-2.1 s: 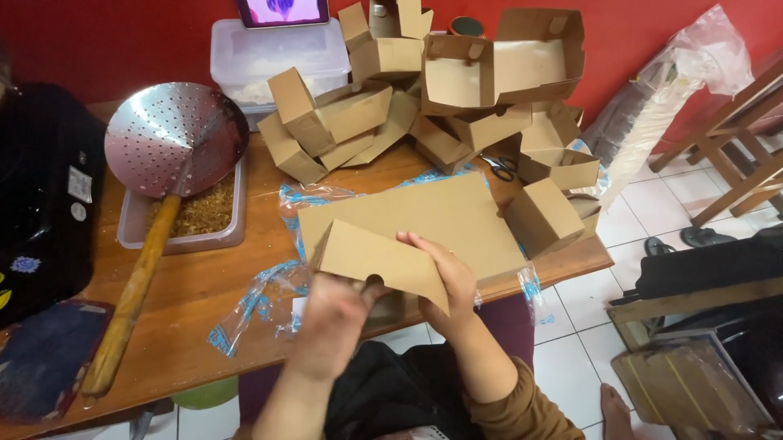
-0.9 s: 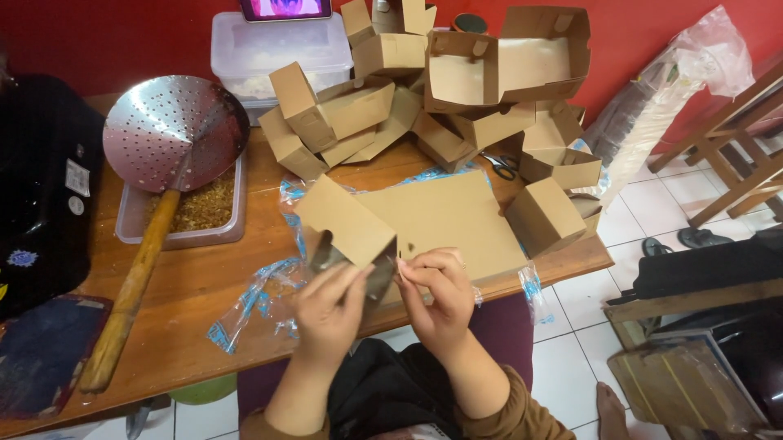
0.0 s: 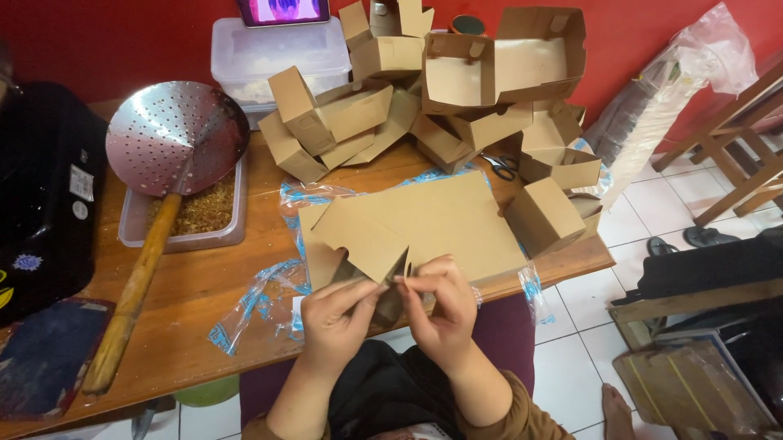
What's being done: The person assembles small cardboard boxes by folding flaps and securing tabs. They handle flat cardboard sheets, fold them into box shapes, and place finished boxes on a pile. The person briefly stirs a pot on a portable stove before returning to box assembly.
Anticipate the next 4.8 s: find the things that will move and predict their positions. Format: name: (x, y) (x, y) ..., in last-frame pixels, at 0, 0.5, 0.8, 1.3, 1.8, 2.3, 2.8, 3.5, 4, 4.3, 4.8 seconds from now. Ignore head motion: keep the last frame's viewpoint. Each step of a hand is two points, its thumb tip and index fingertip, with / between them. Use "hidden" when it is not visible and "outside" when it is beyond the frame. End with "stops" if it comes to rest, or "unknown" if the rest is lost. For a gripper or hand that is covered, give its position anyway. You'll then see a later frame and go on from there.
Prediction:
brown cardboard clamshell box: (363, 257) (361, 289) (354, 256) (358, 266) (359, 274) (351, 259) (361, 257) (371, 257) (368, 252) (376, 259) (353, 244)
left hand: (379, 288)/(384, 288) (395, 308)/(391, 306) (386, 306)/(386, 302) (390, 309)/(386, 303) (387, 310)/(386, 311) (379, 298)/(378, 294) (386, 298)/(383, 290) (386, 300)/(386, 289) (390, 307)/(395, 260) (292, 292)/(319, 258) (310, 267)/(331, 248)
right hand: (402, 284)/(402, 283) (415, 288)/(421, 297) (400, 293)/(408, 304) (398, 296)/(417, 306) (398, 302)/(414, 307) (404, 300)/(399, 292) (404, 301)/(410, 304) (405, 303)/(408, 303) (395, 283)/(421, 242) (424, 253)/(453, 215) (440, 238)/(443, 197)

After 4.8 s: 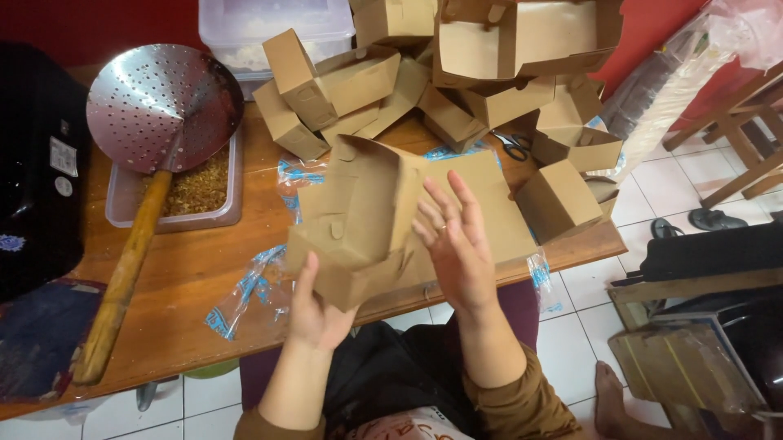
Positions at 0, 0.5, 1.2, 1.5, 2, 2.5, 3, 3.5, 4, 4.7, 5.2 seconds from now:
brown cardboard clamshell box: (357, 226) (354, 226) (354, 220) (375, 244) (366, 262) (334, 293) (412, 281) outside (647, 75) (639, 94) (639, 94)
left hand: (312, 250)/(334, 229) (297, 246)/(344, 227) (339, 286)/(300, 221) (348, 312)/(298, 220) (316, 317)/(314, 238) (289, 328)/(328, 277) (313, 277)/(379, 257) (534, 169)/(549, 159) (618, 113)/(617, 102) (611, 124)/(617, 121) (595, 130)/(603, 122)
right hand: (452, 223)/(454, 178) (402, 255)/(409, 206) (420, 254)/(415, 202) (434, 252)/(433, 211) (443, 260)/(472, 204) (414, 280)/(381, 268) (499, 289)/(477, 281) (762, 260)/(743, 236) (648, 107)/(660, 124) (608, 141)/(632, 144) (660, 125)/(693, 108)

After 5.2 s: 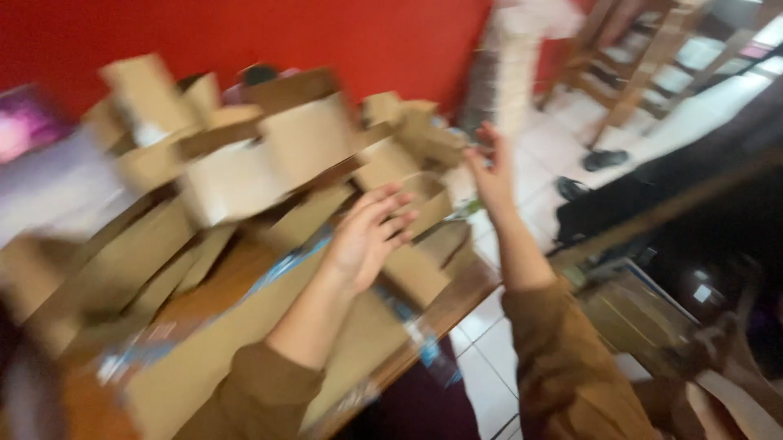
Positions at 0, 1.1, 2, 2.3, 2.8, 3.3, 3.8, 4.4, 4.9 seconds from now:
flat die-cut cardboard sheet: (263, 348) (263, 373) (249, 381) (229, 405) outside (260, 413) (255, 420) (253, 428) (246, 429)
left hand: (389, 203)/(398, 188) outside outside outside outside outside outside outside outside
right hand: (466, 149)/(486, 123) outside/(246, 433) outside (353, 400)/(299, 394) (387, 343)/(417, 285) (330, 333)/(328, 287) (300, 357)/(291, 313) (262, 381)/(264, 319) (285, 345)/(276, 302)

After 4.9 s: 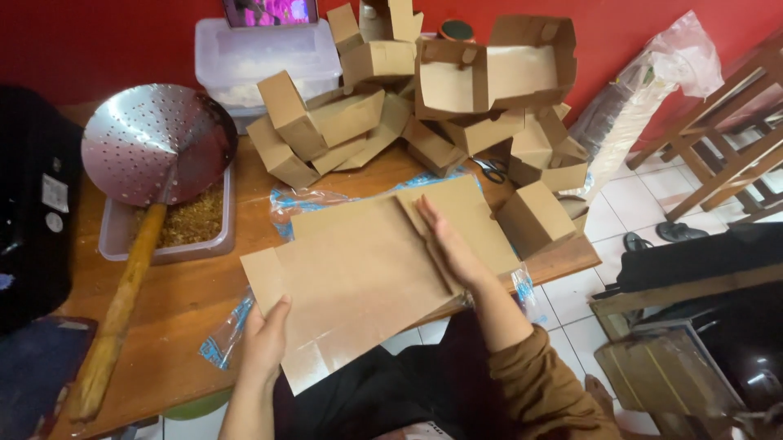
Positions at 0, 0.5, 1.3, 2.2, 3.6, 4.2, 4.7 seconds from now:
flat die-cut cardboard sheet: (365, 284) (366, 279) (369, 278) (340, 290) (332, 289) (335, 285) (372, 269)
left hand: (284, 297)/(280, 281) (285, 292)/(284, 278) (286, 294)/(283, 279) (289, 298)/(294, 285) (296, 302)/(291, 281) (287, 293)/(285, 268) (285, 282)/(290, 262)
right hand: (440, 220)/(423, 198) (451, 243)/(441, 216) (445, 251)/(431, 211) (324, 323)/(339, 252) (336, 258)/(336, 222) (338, 357)/(335, 263) (454, 264)/(449, 222)

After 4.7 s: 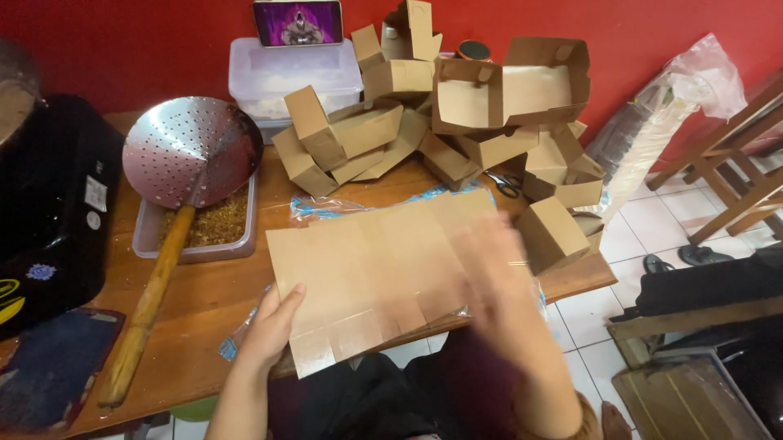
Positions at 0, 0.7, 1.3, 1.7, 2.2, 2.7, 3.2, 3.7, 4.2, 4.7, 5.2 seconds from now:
flat die-cut cardboard sheet: (385, 279) (401, 277) (433, 258) (434, 259) (419, 263) (397, 273) (414, 270) (413, 271) (414, 270) (407, 270) (398, 271)
left hand: (301, 287)/(307, 269) (318, 271)/(311, 255) (407, 255)/(391, 220) (429, 266)/(408, 228) (343, 242)/(360, 219) (308, 286)/(291, 249) (354, 274)/(331, 234) (385, 285)/(354, 243) (382, 286)/(362, 238) (310, 308)/(342, 294) (326, 327)/(328, 326)
right hand: (466, 275)/(462, 234) (371, 296)/(366, 263) (434, 257)/(413, 245) (485, 236)/(446, 215) (394, 265)/(392, 239) (340, 320)/(329, 282) (363, 301)/(354, 266) (391, 275)/(381, 244) (389, 276)/(380, 244) (356, 319)/(347, 296) (357, 310)/(348, 295)

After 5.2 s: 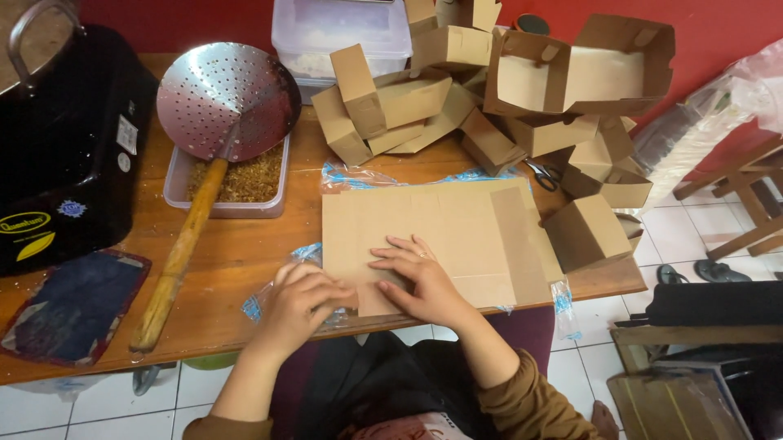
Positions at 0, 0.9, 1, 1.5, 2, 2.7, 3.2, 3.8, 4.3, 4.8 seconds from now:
flat die-cut cardboard sheet: (426, 251) (428, 249) (424, 250) (421, 251) (420, 247) (419, 246) (418, 244) (418, 244) (399, 256) (394, 255)
left hand: (346, 298)/(349, 298) (336, 263)/(329, 247) (333, 266)/(327, 249) (372, 311)/(358, 296) (363, 282)/(359, 274) (387, 301)/(371, 261) (390, 296)/(382, 245) (392, 288)/(390, 258) (361, 295)/(362, 274) (387, 327)/(391, 289)
right hand: (380, 285)/(372, 268) (389, 312)/(380, 266) (405, 304)/(393, 275) (411, 303)/(393, 283) (398, 282)/(397, 278) (395, 279)/(401, 234) (393, 280)/(400, 231) (400, 288)/(415, 240) (412, 305)/(407, 296) (415, 306)/(405, 294)

